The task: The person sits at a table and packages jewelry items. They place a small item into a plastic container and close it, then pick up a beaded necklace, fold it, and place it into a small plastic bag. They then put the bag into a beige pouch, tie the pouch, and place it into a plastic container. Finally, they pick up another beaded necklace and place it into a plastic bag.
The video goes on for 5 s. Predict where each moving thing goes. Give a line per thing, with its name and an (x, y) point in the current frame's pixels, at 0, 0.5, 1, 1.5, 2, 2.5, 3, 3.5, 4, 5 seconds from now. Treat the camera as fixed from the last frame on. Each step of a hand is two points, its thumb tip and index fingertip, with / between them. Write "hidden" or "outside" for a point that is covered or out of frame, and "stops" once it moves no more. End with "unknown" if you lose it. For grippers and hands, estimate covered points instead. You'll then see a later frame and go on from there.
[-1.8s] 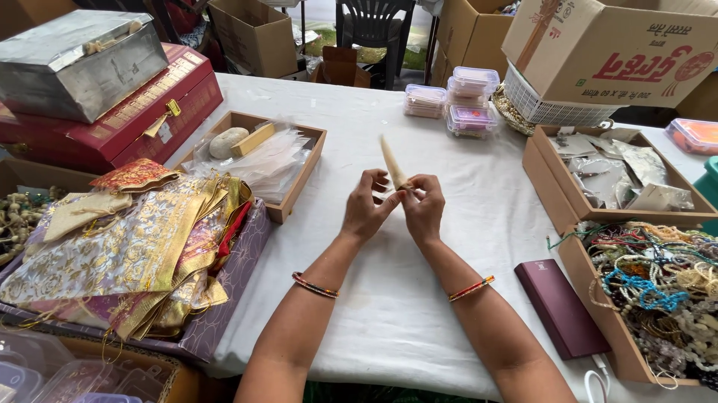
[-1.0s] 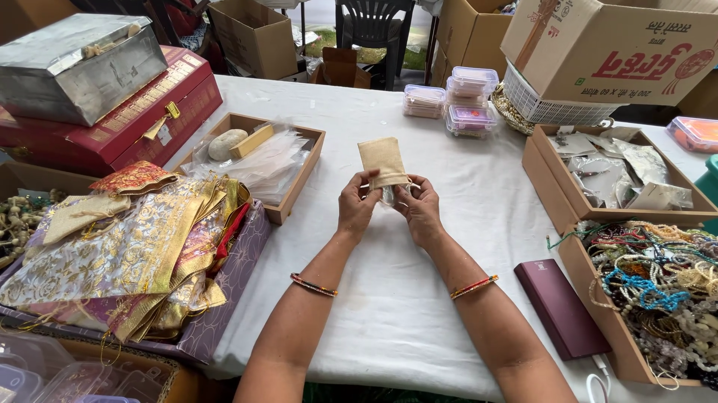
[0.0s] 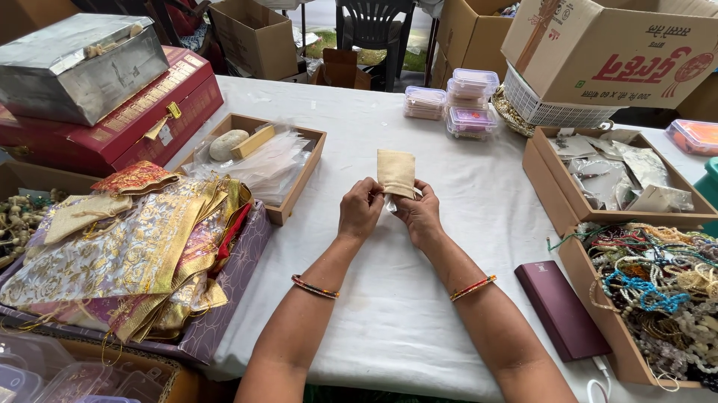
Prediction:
beige drawstring pouch: (396, 172) (378, 187) (372, 185) (377, 179) (378, 172) (370, 177) (376, 172) (381, 185) (376, 187) (384, 192)
left hand: (381, 192)/(378, 190) (367, 188)/(366, 192) (367, 193)/(365, 195) (379, 184)/(369, 177) (384, 192)/(377, 189) (394, 200)/(386, 191) (385, 191)/(382, 187) (375, 189)/(362, 184) (377, 200)/(373, 193) (379, 203)/(377, 198)
right hand: (396, 197)/(408, 180) (385, 201)/(404, 173) (380, 211)/(377, 200) (389, 190)/(386, 188) (393, 187)/(384, 188) (395, 190)/(390, 191) (388, 193)/(386, 181) (392, 199)/(388, 197) stops

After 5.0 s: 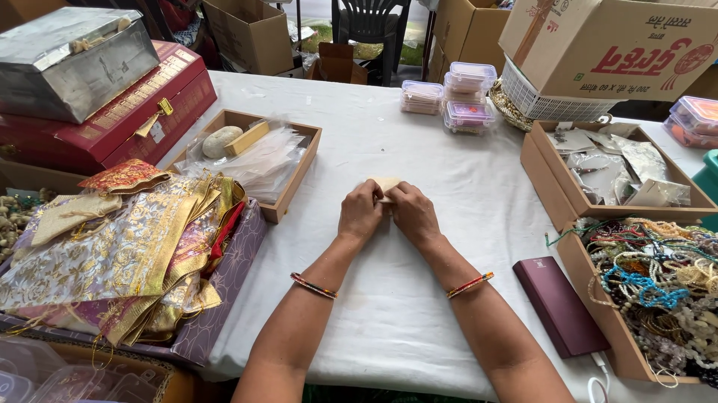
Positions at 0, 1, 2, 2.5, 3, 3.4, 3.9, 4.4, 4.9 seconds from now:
left hand: (380, 200)/(377, 195) (375, 202)/(377, 196) (376, 193)/(377, 193) (369, 188)/(372, 176) (379, 184)/(378, 179) (377, 183)/(378, 182) (379, 182)/(379, 183) (378, 192)/(379, 187) (383, 188)/(378, 182)
right hand: (391, 200)/(391, 195) (392, 203)/(391, 196) (390, 199)/(393, 192) (386, 192)/(390, 178) (383, 193)/(381, 186) (385, 186)/(380, 186) (383, 192)/(382, 191) (387, 191)/(390, 187) (389, 187)/(385, 187)

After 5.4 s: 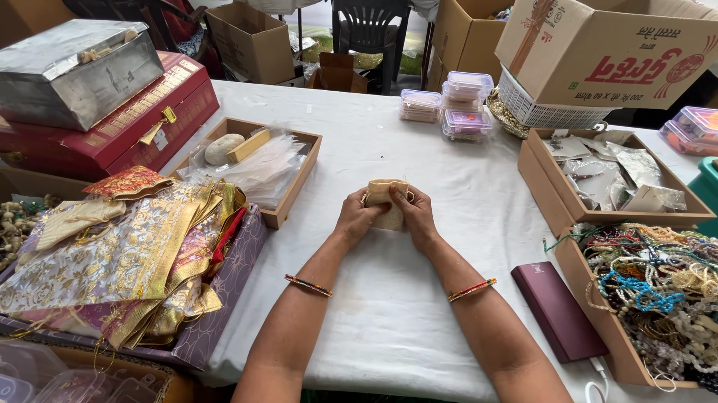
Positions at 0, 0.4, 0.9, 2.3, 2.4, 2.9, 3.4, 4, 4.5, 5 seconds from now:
left hand: (389, 206)/(387, 195) (389, 204)/(388, 196) (380, 202)/(384, 193) (378, 197)/(377, 189) (377, 197)/(378, 191) (374, 201)/(381, 198) (377, 203)/(379, 196) (385, 200)/(383, 190) (383, 200)/(383, 188) (374, 189)/(371, 182)
right hand: (392, 187)/(386, 190) (395, 185)/(388, 191) (390, 189)/(385, 190) (391, 191)/(385, 191) (391, 192)/(386, 191) (397, 204)/(387, 197) (391, 197)/(392, 191) (391, 201)/(388, 189) (389, 203)/(390, 193) (386, 206)/(389, 192)

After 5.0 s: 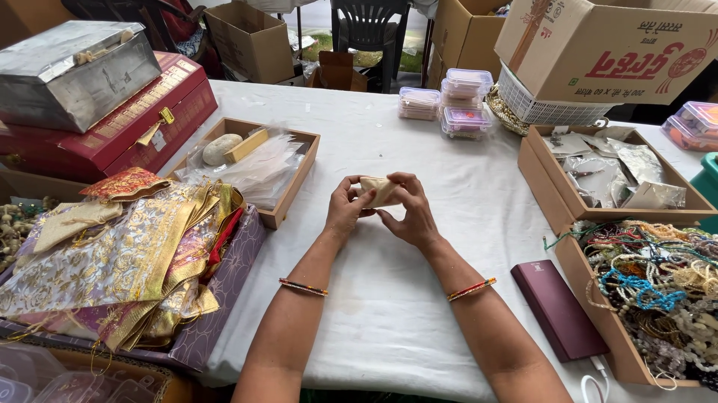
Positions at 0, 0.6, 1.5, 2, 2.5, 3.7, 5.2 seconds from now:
beige drawstring pouch: (376, 190) (381, 201) (376, 201) (382, 201) (378, 200) (379, 200) (410, 183)
left hand: (373, 187)/(370, 180) (380, 190)/(383, 195) (380, 195)/(379, 180) (374, 191)/(377, 189) (363, 183)/(367, 180) outside (379, 204)/(358, 170)
right hand: (385, 204)/(388, 190) (389, 187)/(389, 182) (384, 201)/(382, 192) (391, 194)/(389, 186) (388, 194)/(385, 184) (394, 196)/(391, 188) (430, 179)/(427, 170)

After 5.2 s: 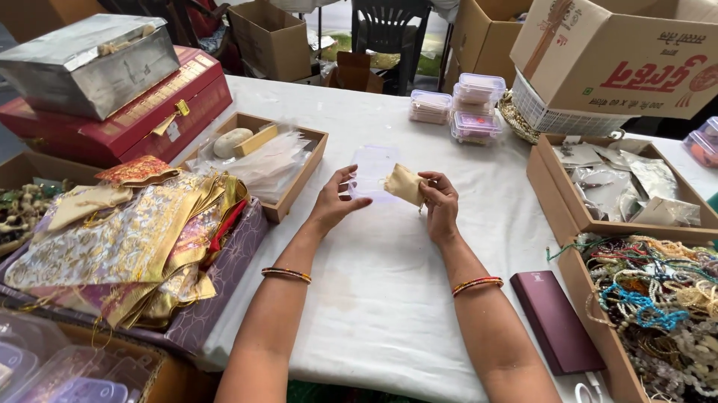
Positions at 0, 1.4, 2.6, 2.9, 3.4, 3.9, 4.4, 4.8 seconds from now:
beige drawstring pouch: (405, 185) (383, 214) (379, 207) (379, 210) hidden hidden hidden hidden
clear plastic container with lilac clip lid: (374, 179) (386, 205) (383, 203) (381, 212) (381, 213) (369, 201) stops
left hand: (373, 204)/(357, 170) (380, 220)/(376, 205) (368, 202)/(355, 186) (368, 207)/(365, 192) (373, 232)/(371, 203) (356, 189)/(355, 192) (370, 206)/(367, 195) (370, 208)/(367, 196)
right hand: (424, 182)/(422, 174) (407, 210)/(409, 208) (392, 185)/(408, 169) (388, 207)/(397, 187) (388, 239)/(386, 203) (373, 214)/(380, 182) (383, 205)/(386, 195) (382, 207)/(385, 192)

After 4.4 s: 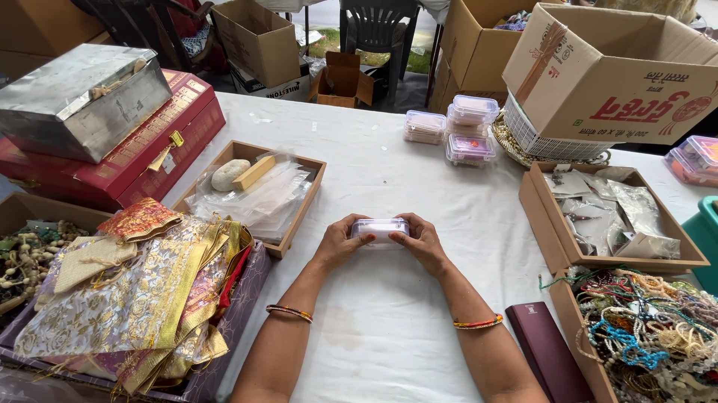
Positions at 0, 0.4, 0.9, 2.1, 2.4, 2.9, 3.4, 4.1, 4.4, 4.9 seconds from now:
clear plastic container with lilac clip lid: (380, 232) (380, 231) (380, 229) (374, 220) (380, 229) (377, 229) (445, 156) (465, 132) stops
left hand: (377, 237)/(372, 222) (377, 239)/(372, 223) (377, 239)/(373, 219) (377, 235)/(362, 201) (375, 240)/(368, 214) (376, 238)/(367, 211) (383, 247)/(373, 210) (385, 244)/(376, 226) stops
right hand: (389, 234)/(391, 221) (389, 239)/(390, 220) (393, 235)/(395, 219) (386, 235)/(392, 216) (385, 243)/(392, 212) (388, 235)/(391, 219) (455, 172)/(461, 159) (462, 150)/(475, 134) (475, 146)/(481, 139) (514, 135)/(527, 114)

